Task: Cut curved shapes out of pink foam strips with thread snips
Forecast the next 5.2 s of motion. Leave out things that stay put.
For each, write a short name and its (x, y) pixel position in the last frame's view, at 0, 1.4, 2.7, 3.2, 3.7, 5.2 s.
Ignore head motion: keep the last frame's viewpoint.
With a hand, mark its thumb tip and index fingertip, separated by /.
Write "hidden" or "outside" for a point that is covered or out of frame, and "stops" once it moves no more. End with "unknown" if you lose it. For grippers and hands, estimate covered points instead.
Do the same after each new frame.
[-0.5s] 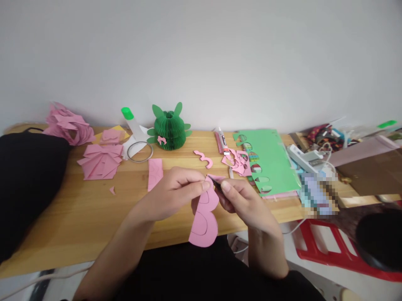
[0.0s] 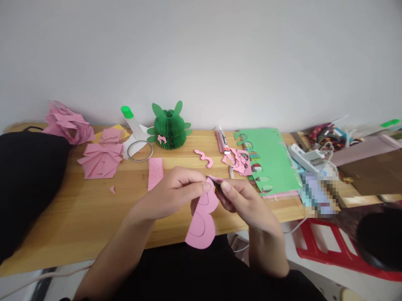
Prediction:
scalloped pink foam strip with traced curves: (203, 216) (213, 166) hidden (181, 169) (206, 148) (232, 170)
thread snips: (216, 185) (241, 154) (254, 160) (246, 160) (239, 153) (261, 175)
small pink foam offcut: (217, 180) (236, 156) hidden hidden hidden hidden
left hand: (211, 184)/(193, 203) (227, 146)/(224, 150) unknown
right hand: (221, 181)/(230, 205) (244, 145)/(245, 164) (241, 167)/(242, 164) (237, 159)/(239, 156) (219, 158)/(224, 163) (252, 171)/(248, 176)

